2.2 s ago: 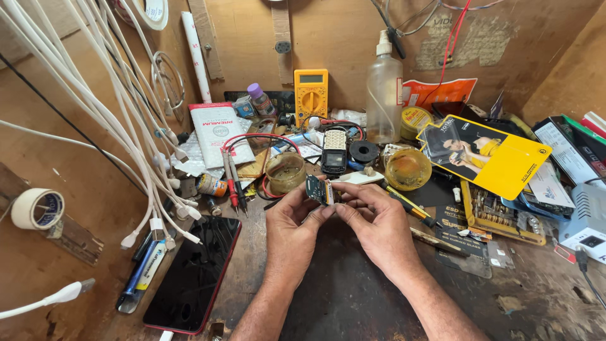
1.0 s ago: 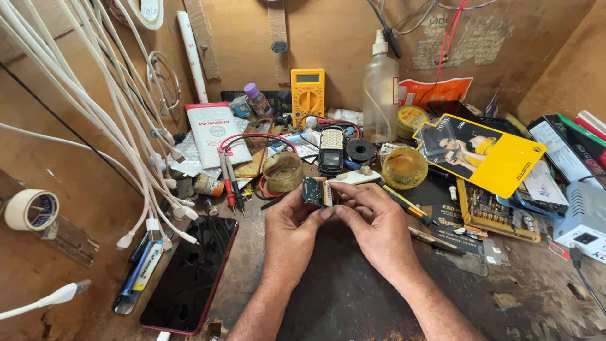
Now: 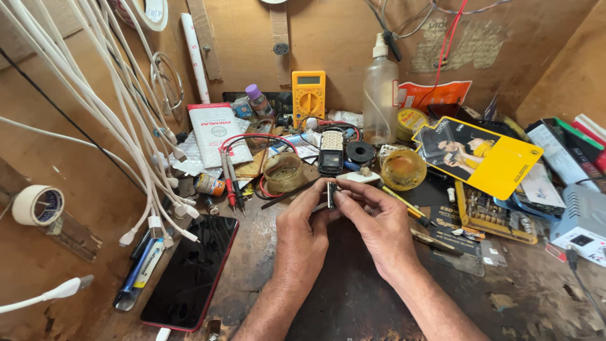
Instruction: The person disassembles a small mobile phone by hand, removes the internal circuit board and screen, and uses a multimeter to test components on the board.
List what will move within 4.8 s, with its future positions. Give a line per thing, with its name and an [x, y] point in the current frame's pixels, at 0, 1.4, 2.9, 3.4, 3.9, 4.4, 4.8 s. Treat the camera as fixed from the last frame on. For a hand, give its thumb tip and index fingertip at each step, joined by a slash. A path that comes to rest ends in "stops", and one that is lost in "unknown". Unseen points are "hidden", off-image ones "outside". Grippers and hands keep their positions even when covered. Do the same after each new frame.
phone circuit board with screen: [329, 195] [370, 171] [370, 166] [369, 175] stops
left hand: [323, 213]/[329, 180] [333, 206]/[351, 185] [329, 202]/[350, 181] [330, 209]/[351, 188] [329, 211]/[350, 189] [329, 213]/[350, 189] [333, 204]/[344, 179]
right hand: [341, 199]/[338, 183] [391, 171]/[372, 162] [386, 167]/[367, 161] [385, 175]/[366, 169] stops

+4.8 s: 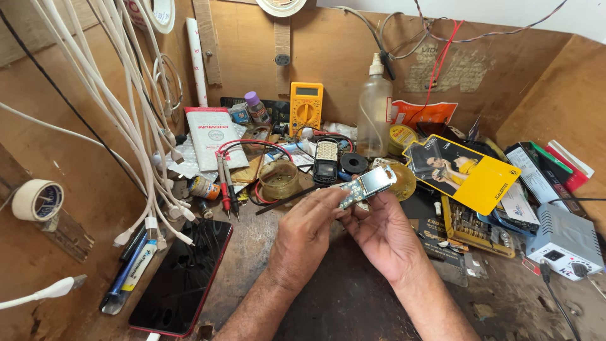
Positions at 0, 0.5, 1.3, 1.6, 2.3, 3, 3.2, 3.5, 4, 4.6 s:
left hand: [330, 212]/[342, 189] [334, 214]/[331, 170] [351, 198]/[351, 178] [354, 200]/[351, 180] [343, 201]/[343, 185] stops

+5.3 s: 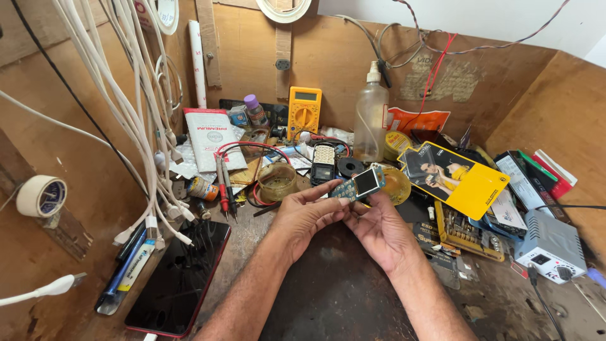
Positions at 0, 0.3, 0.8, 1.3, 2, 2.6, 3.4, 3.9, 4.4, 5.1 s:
phone circuit board with screen: [356, 186] [355, 187] [353, 187] [355, 187] [355, 187] [354, 187] [358, 192] [355, 193] [318, 168] [308, 217]
black and yellow phone battery: hidden hidden hidden hidden hidden hidden hidden [357, 214] [389, 200] [363, 201]
left hand: [342, 202]/[342, 184] [340, 203]/[340, 185] [341, 203]/[340, 185] [340, 203]/[339, 185] [340, 204]/[339, 186] [342, 203]/[340, 185] [362, 210]/[353, 165] [357, 208]/[348, 160] [332, 179]/[305, 153] [305, 209]/[300, 209]
right hand: [369, 190]/[361, 181] [369, 191]/[357, 183] [368, 191]/[357, 186] [368, 191]/[358, 184] [368, 191]/[356, 186] [368, 191]/[355, 186] [373, 194]/[359, 180] [379, 194]/[356, 183] [385, 200]/[398, 185] [387, 195]/[370, 190]

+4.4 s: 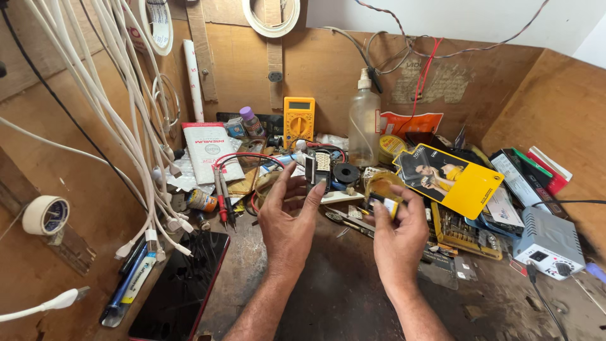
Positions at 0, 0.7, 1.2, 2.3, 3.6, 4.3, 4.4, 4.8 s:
phone circuit board with screen: [311, 176] [305, 224] [282, 242] stops
black and yellow phone battery: [382, 204] [358, 206] [348, 204] [337, 196] [334, 200] [334, 195] [330, 195] [324, 202]
left hand: [323, 187]/[297, 163] [300, 217]/[296, 217] [347, 206]/[350, 216] [335, 203]/[340, 203] [333, 204]/[330, 197] [333, 199]/[335, 194] [333, 196]/[330, 197] [335, 198]/[335, 190]
right hand: [378, 205]/[390, 189] [381, 200]/[364, 195] [366, 204]/[353, 195] [346, 206]/[350, 207] [354, 207]/[352, 208] [362, 195]/[356, 197] [370, 195]/[365, 197] [367, 202]/[361, 203]

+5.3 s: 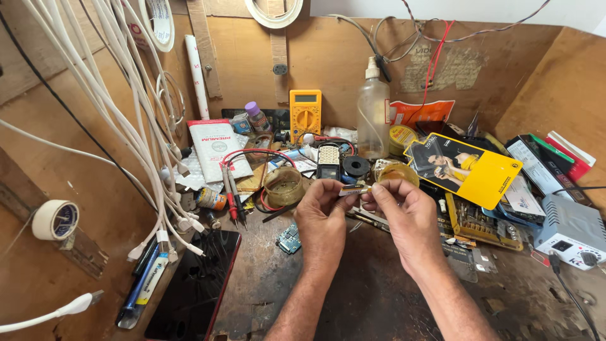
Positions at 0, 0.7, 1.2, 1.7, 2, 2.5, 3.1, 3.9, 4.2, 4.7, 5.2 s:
right hand: [376, 188]/[372, 191] [368, 194]/[365, 195] [367, 193]/[366, 196] [367, 193]/[374, 185] [366, 196]/[363, 193] [365, 193]/[362, 192] [366, 190]/[358, 195] [371, 193]/[368, 192] [370, 194]/[368, 195] [368, 194]/[365, 198] [373, 194]/[369, 191]

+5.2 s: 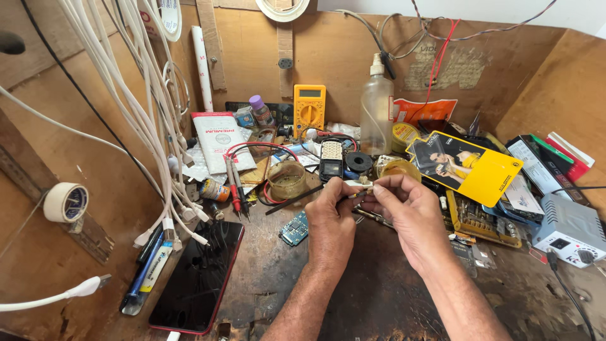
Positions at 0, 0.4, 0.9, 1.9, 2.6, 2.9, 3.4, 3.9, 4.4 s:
phone circuit board with screen: [296, 228] [296, 228] [296, 228] [296, 228] [296, 228] [315, 212] [321, 217] [321, 225] [328, 217]
black and yellow phone battery: [361, 193] [359, 193] [357, 194] [390, 185] hidden hidden hidden hidden hidden
left hand: [348, 197]/[354, 194] [349, 197]/[356, 192] [347, 199]/[350, 195] [361, 192]/[365, 186] [303, 158]/[324, 166] [311, 214]/[298, 193] [322, 232]/[306, 180] [334, 261]/[294, 201] [286, 213]/[276, 197]
right hand: [378, 188]/[375, 186] [375, 187]/[370, 187] [358, 201]/[363, 192] [403, 182]/[401, 183] [412, 184]/[416, 192] [389, 196]/[396, 200] [378, 200]/[387, 205] [377, 205]/[389, 208] [377, 206]/[388, 208]

